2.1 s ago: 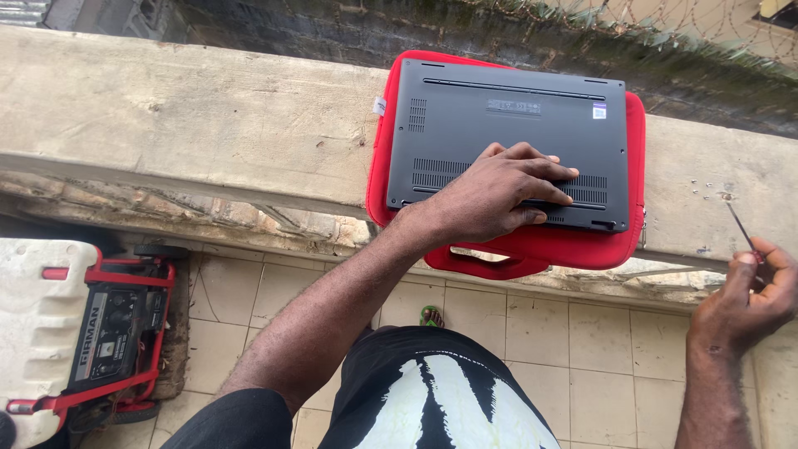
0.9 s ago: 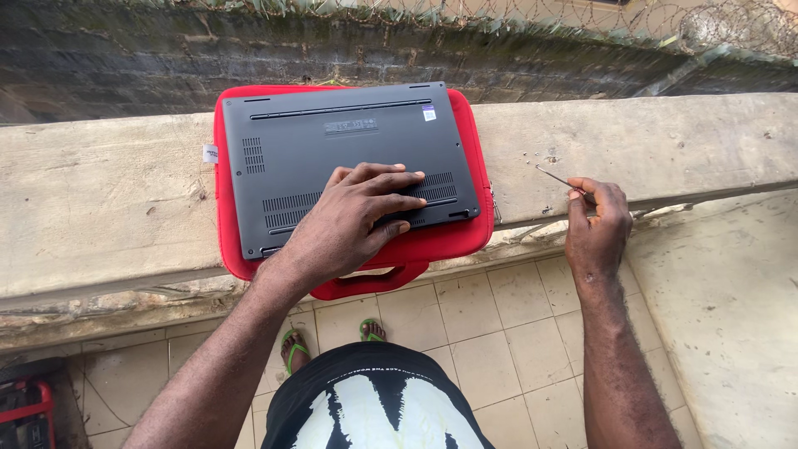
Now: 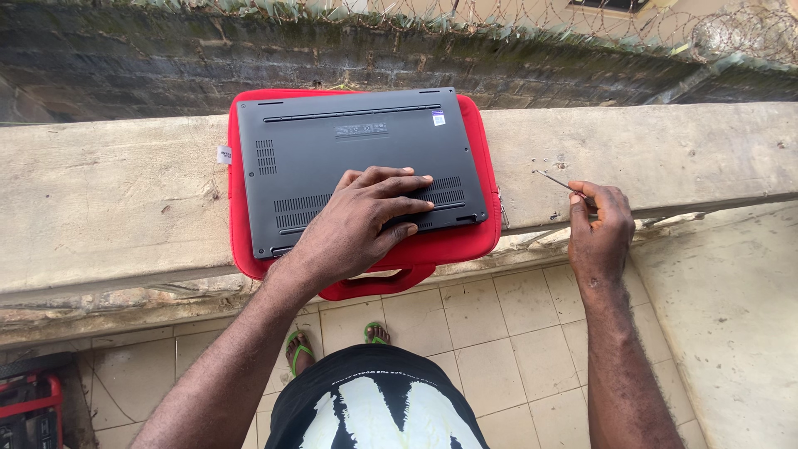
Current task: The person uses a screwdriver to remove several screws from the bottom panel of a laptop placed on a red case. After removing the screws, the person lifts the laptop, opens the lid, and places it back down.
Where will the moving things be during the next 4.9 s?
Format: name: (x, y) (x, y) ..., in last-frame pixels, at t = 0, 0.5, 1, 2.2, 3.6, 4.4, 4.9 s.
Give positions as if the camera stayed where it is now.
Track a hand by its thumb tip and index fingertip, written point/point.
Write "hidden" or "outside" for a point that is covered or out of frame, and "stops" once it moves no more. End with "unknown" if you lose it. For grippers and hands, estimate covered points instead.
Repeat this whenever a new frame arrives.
left hand: (415, 232)/(429, 210) (415, 231)/(427, 210) (414, 231)/(429, 211) (416, 231)/(430, 211) (432, 274)/(446, 251) stops
right hand: (575, 197)/(572, 187) (577, 195)/(574, 187) (575, 200)/(572, 192) (573, 199)/(570, 191) (575, 202)/(571, 192) (572, 203)/(568, 193) (567, 191)/(552, 185)

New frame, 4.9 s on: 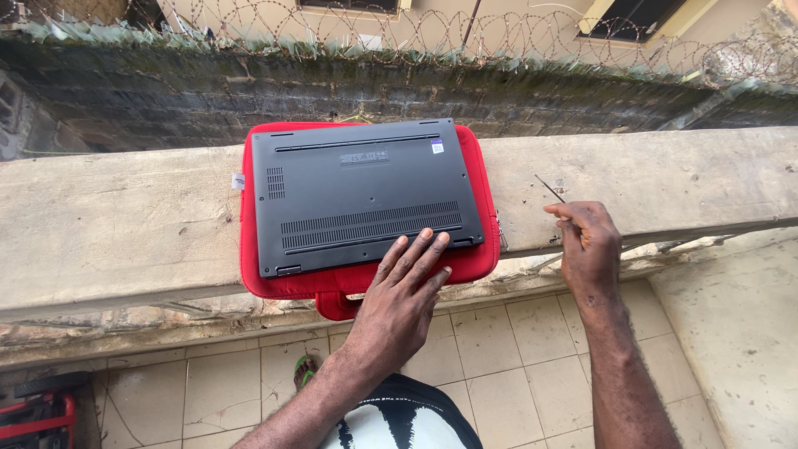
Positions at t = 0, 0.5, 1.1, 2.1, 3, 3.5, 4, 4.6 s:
small thin screwdriver: (559, 198) (534, 180) (381, 185) (373, 220) (394, 252) (385, 244) (391, 242) (386, 249)
left hand: (433, 296)/(446, 274) (432, 297)/(445, 275) (362, 249)/(360, 216) (359, 279)/(348, 218) (352, 280)/(356, 257) (341, 282)/(334, 263) (337, 282)/(345, 265) (354, 274)/(353, 258)
right hand: (563, 213)/(549, 207) (522, 202)/(527, 199) (383, 218)/(389, 212) (376, 268)/(373, 256) (419, 262)/(401, 245) (416, 253)/(397, 236) (416, 251)/(404, 236) (412, 263)/(397, 238)

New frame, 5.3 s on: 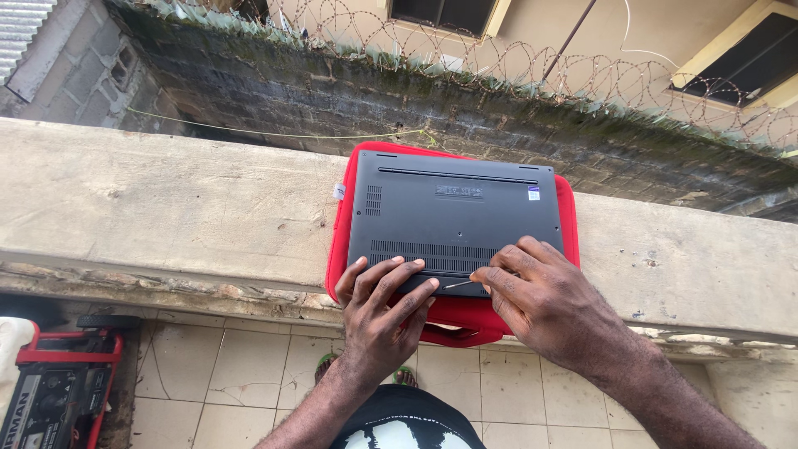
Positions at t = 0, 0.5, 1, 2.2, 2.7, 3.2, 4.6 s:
small thin screwdriver: (468, 283) (466, 283) (462, 283) hidden hidden hidden (466, 354)
left hand: (429, 300)/(435, 286) (428, 300)/(436, 286) (428, 300)/(436, 287) (427, 302)/(438, 291) (427, 302)/(436, 291) (427, 300)/(436, 289) (488, 318)/(505, 285)
right hand: (491, 301)/(482, 276) (491, 302)/(479, 276) (490, 301)/(475, 277) (462, 299)/(437, 262) (459, 296)/(446, 263) (444, 287)/(436, 265) (485, 383)/(486, 369)

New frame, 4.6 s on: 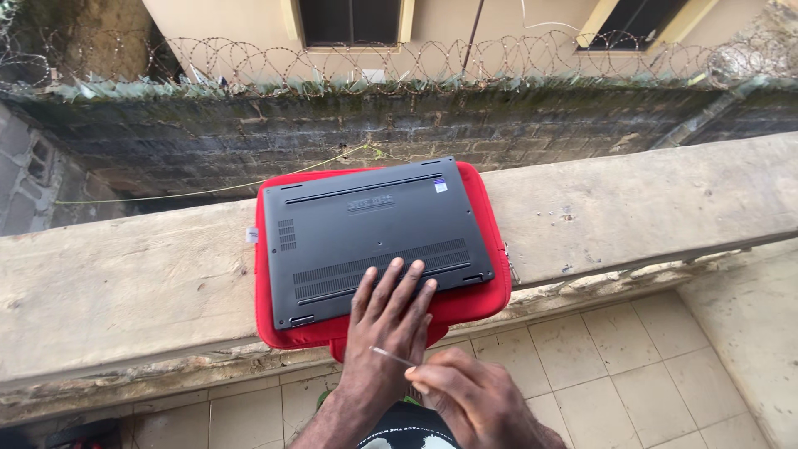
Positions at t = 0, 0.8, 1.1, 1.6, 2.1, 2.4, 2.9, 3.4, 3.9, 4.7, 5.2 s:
small thin screwdriver: (399, 360) (571, 274) (583, 244) (584, 245) (565, 211) (560, 217) (535, 249) (533, 255) (535, 254) (523, 259) (504, 261)
left hand: (423, 318)/(429, 282) (454, 296)/(476, 269) (458, 294)/(479, 269) (461, 293)/(477, 267) stops
right hand: (423, 384)/(418, 370) (567, 279)/(568, 262) (583, 248)/(579, 240) (585, 250)/(578, 237) (544, 223)/(549, 219) (545, 223)/(551, 227) (522, 257)/(522, 248) (522, 265)/(523, 258) (523, 262)/(521, 253) (510, 277)/(515, 268) (486, 278)/(490, 269)

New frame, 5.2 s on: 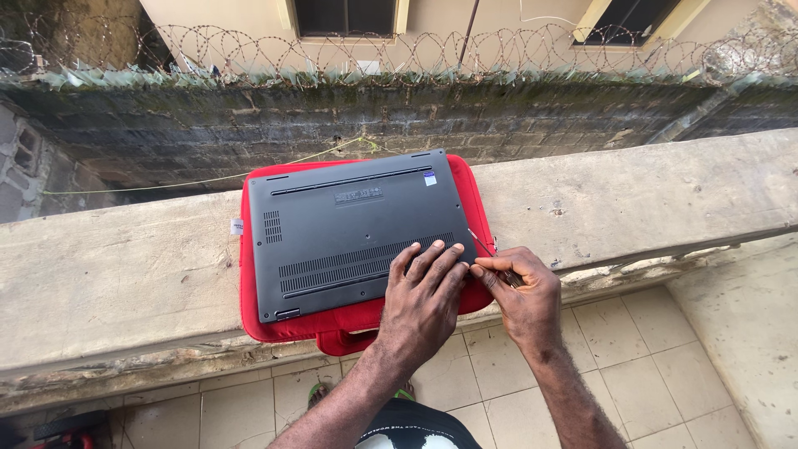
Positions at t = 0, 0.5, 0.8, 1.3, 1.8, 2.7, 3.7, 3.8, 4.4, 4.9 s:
small thin screwdriver: (494, 256) (492, 253) (491, 250) (491, 243) (492, 249) (488, 250) (507, 264) (495, 266) (489, 261) (478, 262)
right hand: (476, 272)/(479, 263) (478, 275)/(477, 266) (480, 273)/(479, 262) (490, 267)/(488, 257) (481, 270)/(480, 262) (483, 269)/(481, 257) (543, 282)/(510, 262) (537, 282)/(502, 259) (523, 273)/(496, 255) (510, 283)/(477, 246)

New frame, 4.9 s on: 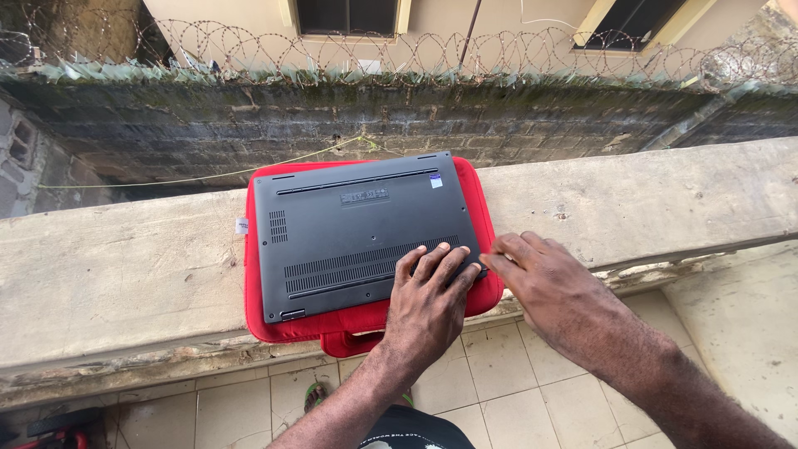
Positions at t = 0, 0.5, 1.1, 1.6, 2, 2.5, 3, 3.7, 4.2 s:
small thin screwdriver: (487, 267) hidden hidden hidden hidden hidden (573, 218) stops
left hand: (460, 292)/(472, 266) (461, 290)/(473, 265) (462, 293)/(474, 265) (462, 290)/(472, 267) (463, 289)/(473, 265) (460, 290)/(470, 267) (462, 286)/(467, 267) (456, 270)/(453, 264) (443, 266)/(439, 250)
right hand: (519, 288)/(487, 251) (506, 268)/(482, 230) (493, 253)/(476, 219) (482, 255)/(478, 227) (478, 253)/(474, 231) (491, 262)/(480, 240) (577, 224)/(568, 213) (584, 221)/(578, 218) (585, 220)/(579, 214)

